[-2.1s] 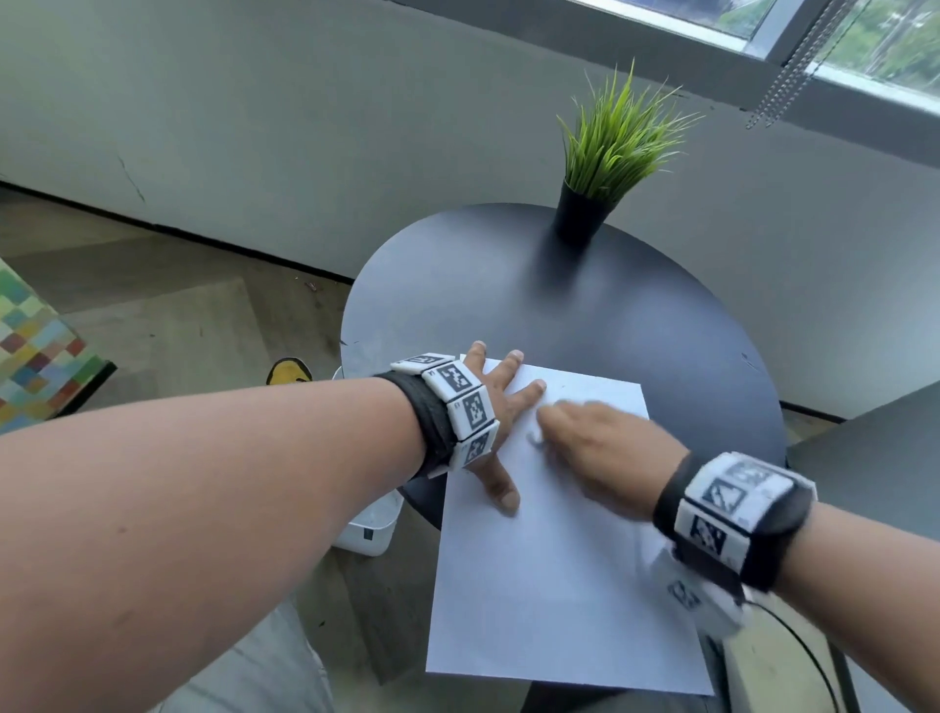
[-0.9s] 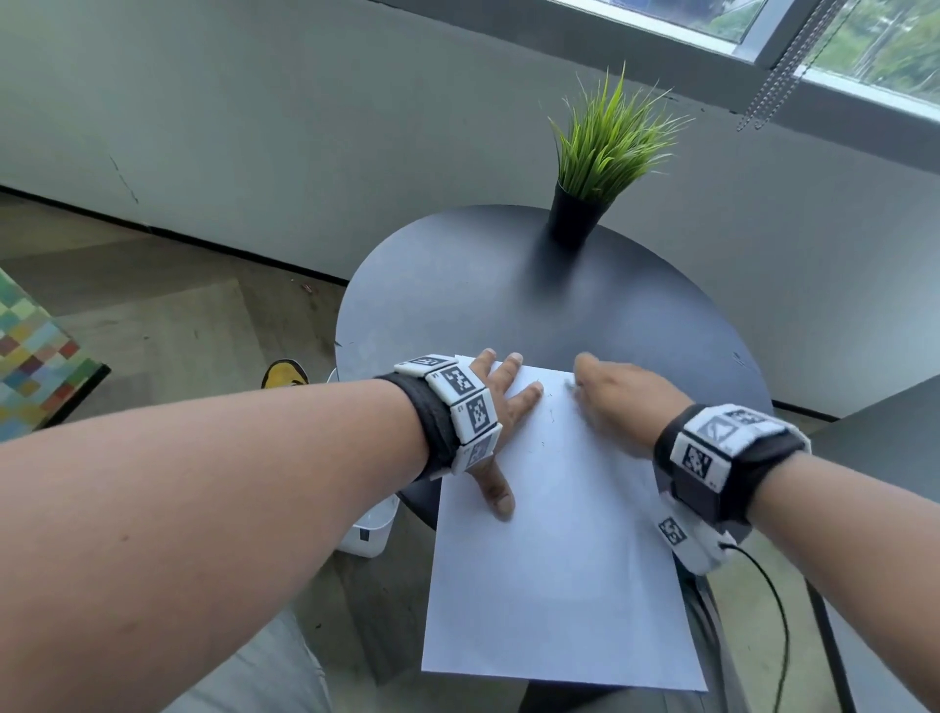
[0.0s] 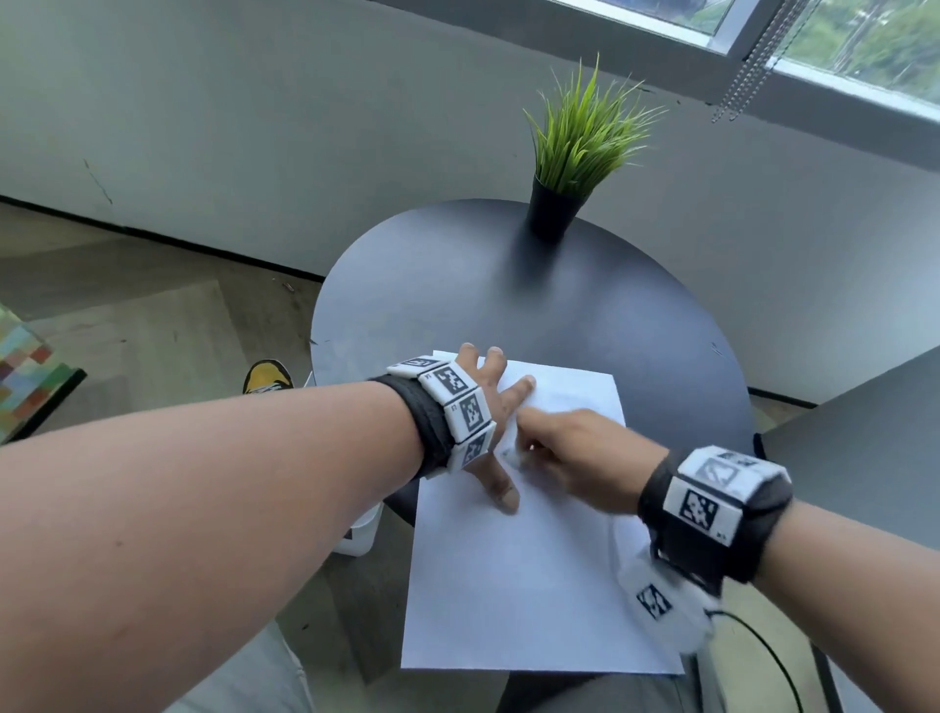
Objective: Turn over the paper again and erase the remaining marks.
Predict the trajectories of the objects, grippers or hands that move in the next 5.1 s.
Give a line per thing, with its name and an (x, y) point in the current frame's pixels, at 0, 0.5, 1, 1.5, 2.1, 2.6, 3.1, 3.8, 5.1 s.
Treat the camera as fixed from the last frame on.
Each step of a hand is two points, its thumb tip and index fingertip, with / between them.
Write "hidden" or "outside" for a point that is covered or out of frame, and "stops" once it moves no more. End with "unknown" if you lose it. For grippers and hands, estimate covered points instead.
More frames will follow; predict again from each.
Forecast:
white sheet of paper: (530, 526) (530, 525) (527, 525) (525, 528) (523, 527) (523, 530) (525, 527) (525, 528) (512, 540)
small white eraser: (514, 457) (535, 426) (552, 411) (549, 415) (544, 411) (548, 390) (552, 370) (562, 395) hidden
left hand: (514, 504)/(529, 371) (514, 509)/(524, 371) (516, 516)/(524, 372) (529, 511)/(521, 378) (524, 513)/(521, 378) (523, 516)/(522, 379) (527, 514)/(525, 377) (526, 520)/(536, 382) (497, 525)/(543, 393)
right hand: (527, 456)/(534, 453) (544, 421)/(562, 423) (548, 411)/(560, 410) (550, 416)/(569, 412) (550, 419)/(559, 413) (541, 416)/(551, 411) (556, 371)/(574, 371) (569, 402)/(583, 400) (551, 475)/(533, 452)

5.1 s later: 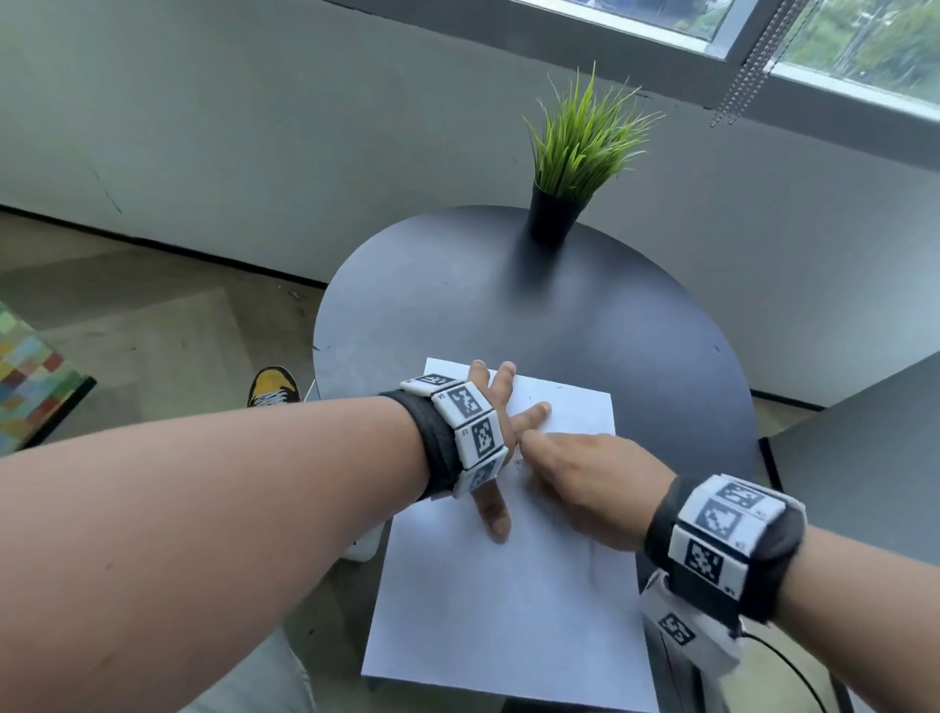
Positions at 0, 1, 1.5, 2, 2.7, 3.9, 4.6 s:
white sheet of paper: (514, 544) (516, 543) (522, 534) (522, 532) (494, 536) stops
small white eraser: hidden (531, 451) (569, 384) (579, 398) hidden (562, 420) hidden
left hand: (499, 529)/(545, 397) (508, 537)/(551, 398) (517, 525)/(544, 385) (519, 528)/(548, 391) stops
right hand: (553, 479)/(534, 455) (551, 454)/(546, 430) (579, 386)/(595, 388) (586, 401)/(600, 400) (567, 448)/(567, 439) (569, 428)/(583, 425) (562, 459)/(564, 455)

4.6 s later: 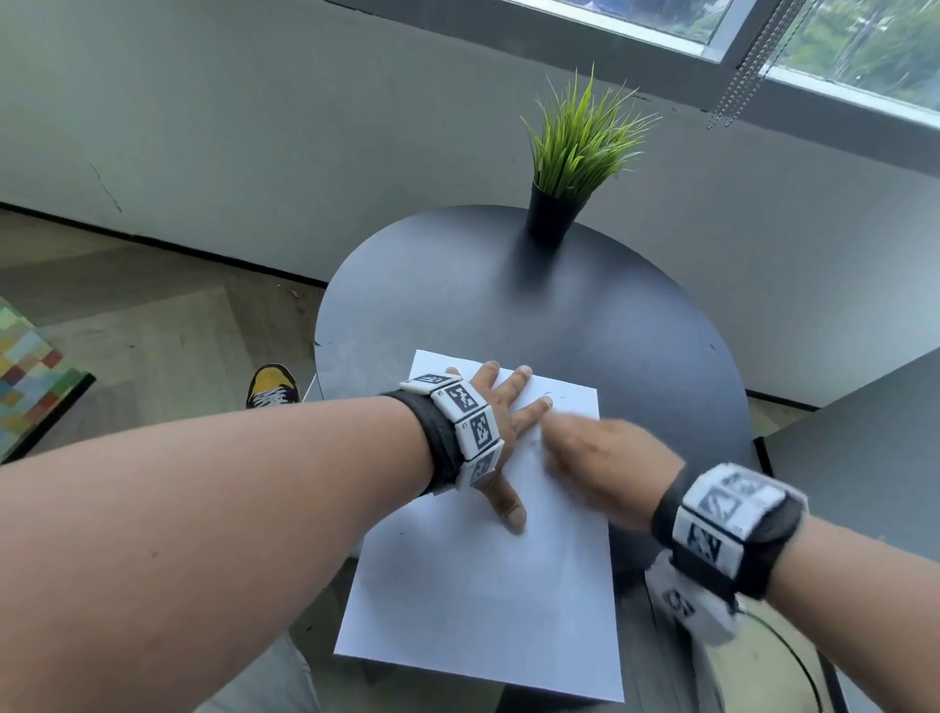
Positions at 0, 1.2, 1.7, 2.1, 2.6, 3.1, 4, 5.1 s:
white sheet of paper: (495, 529) (481, 530) (479, 530) (477, 529) (477, 529) (473, 531) (460, 513) (461, 510)
small white eraser: hidden hidden (556, 437) (561, 429) (576, 416) (589, 404) (598, 399) (573, 420)
right hand: (560, 454)/(562, 450) (563, 453)/(572, 445) (565, 451)/(569, 445) (571, 438)/(578, 432) (557, 494)/(556, 486) (598, 406)/(616, 418) (591, 392)/(598, 394) (574, 421)/(577, 419)

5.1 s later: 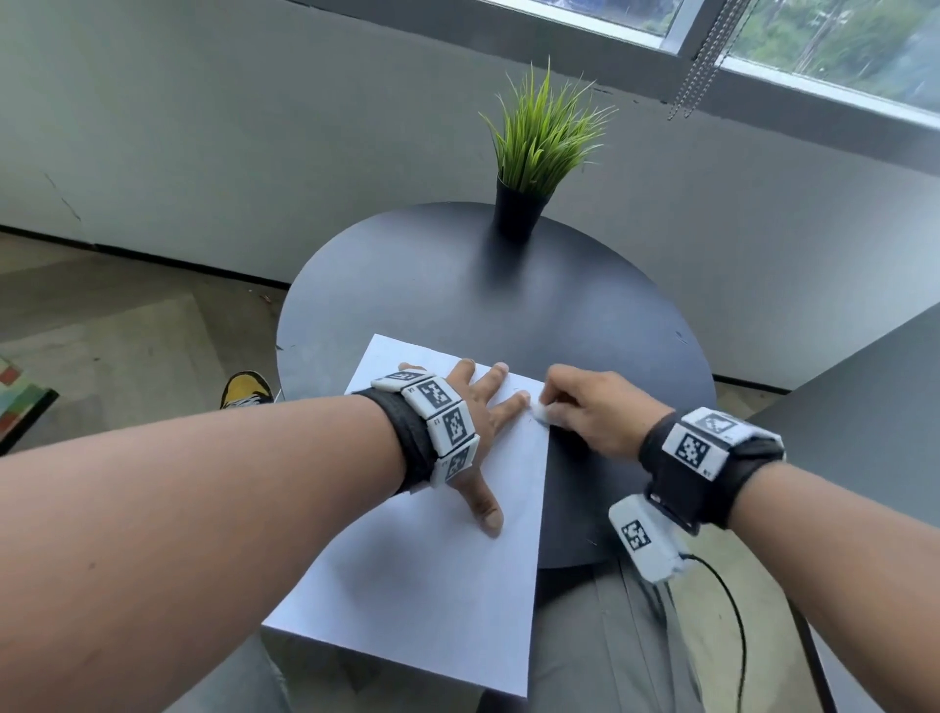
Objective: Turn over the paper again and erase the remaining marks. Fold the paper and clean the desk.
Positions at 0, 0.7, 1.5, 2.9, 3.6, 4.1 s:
white sheet of paper: (432, 509) (438, 510) (438, 507) (423, 491) (449, 264) (460, 303)
small white eraser: (542, 413) (533, 434) (508, 488) (600, 399) (600, 399) hidden
left hand: (499, 530)/(523, 388) (497, 531)/(522, 388) (498, 530)/(525, 387) (330, 441)/(309, 462) (284, 274)/(273, 278) (362, 334)/(358, 351)
right hand: (543, 414)/(545, 412) (537, 435)/(544, 431) (523, 486)/(515, 484) (513, 506)/(502, 457) (590, 282)/(602, 299) (556, 350)/(548, 358)

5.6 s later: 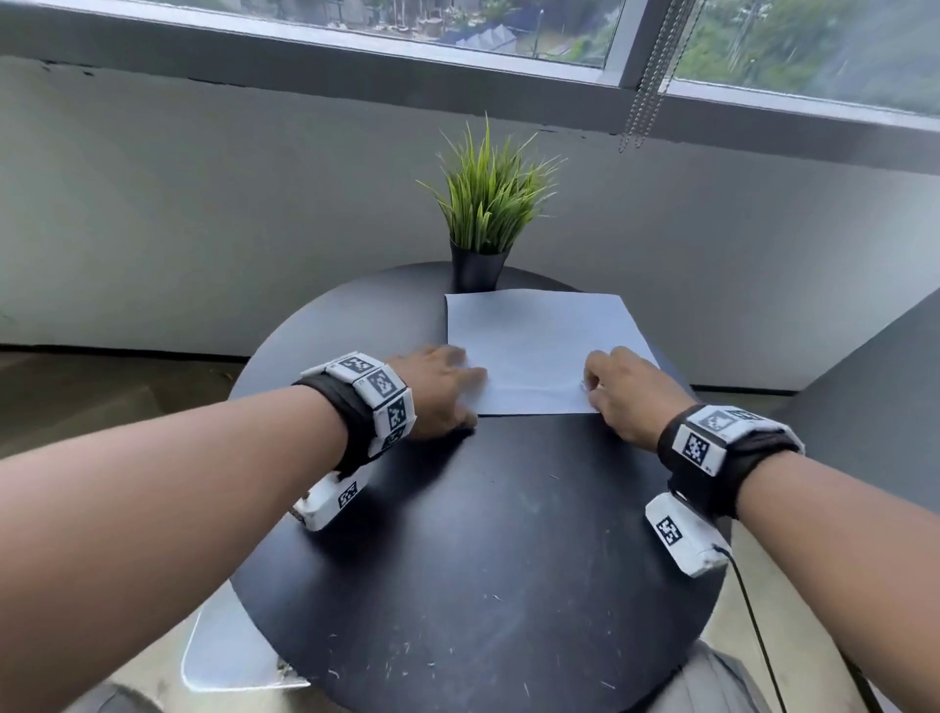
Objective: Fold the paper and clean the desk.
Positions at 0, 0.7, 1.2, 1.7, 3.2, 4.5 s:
left hand: (477, 419)/(479, 379) (474, 503)/(469, 499) (457, 543)/(445, 451) (448, 618)/(452, 512) (323, 598)/(309, 501) (406, 507)/(415, 454)
right hand: (599, 390)/(593, 391) (512, 507)/(488, 486) (499, 565)/(500, 482) (476, 690)/(476, 568) (546, 602)/(605, 546) (392, 694)/(380, 617)

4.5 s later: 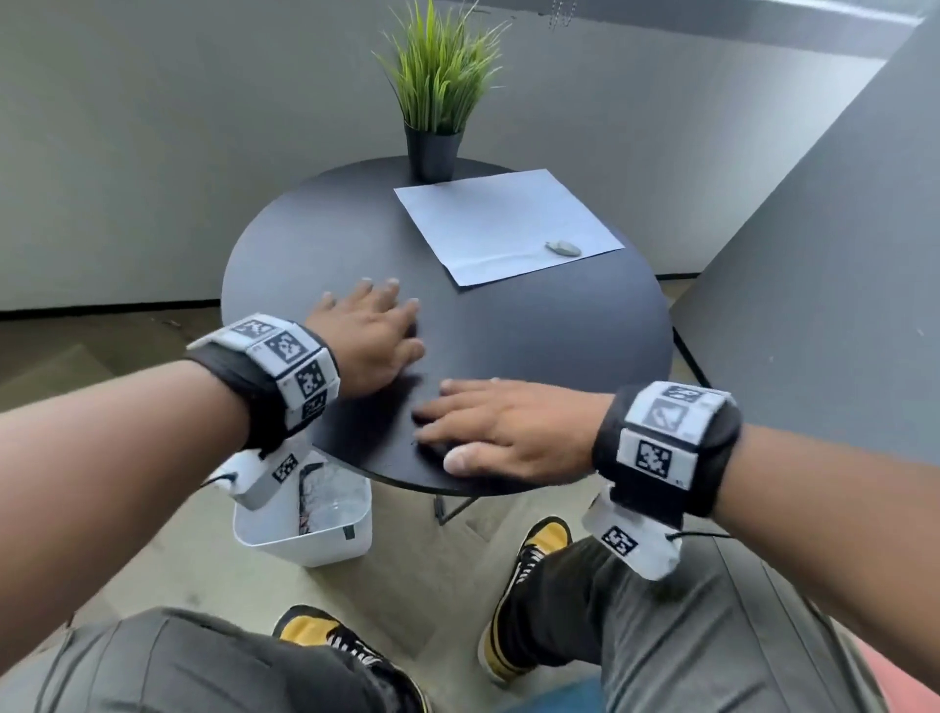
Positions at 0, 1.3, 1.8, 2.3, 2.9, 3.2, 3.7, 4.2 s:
white plastic waste bin: (307, 513) (338, 525) (308, 537) (303, 523) (323, 508) (327, 509) (339, 516) (337, 527)
left hand: (419, 347)/(414, 313) (293, 508)/(289, 508) (264, 539)/(278, 540) (267, 537)/(272, 536) (267, 532)/(271, 521) (260, 536)/(271, 517) (278, 536)/(285, 526) (282, 542)/(277, 558)

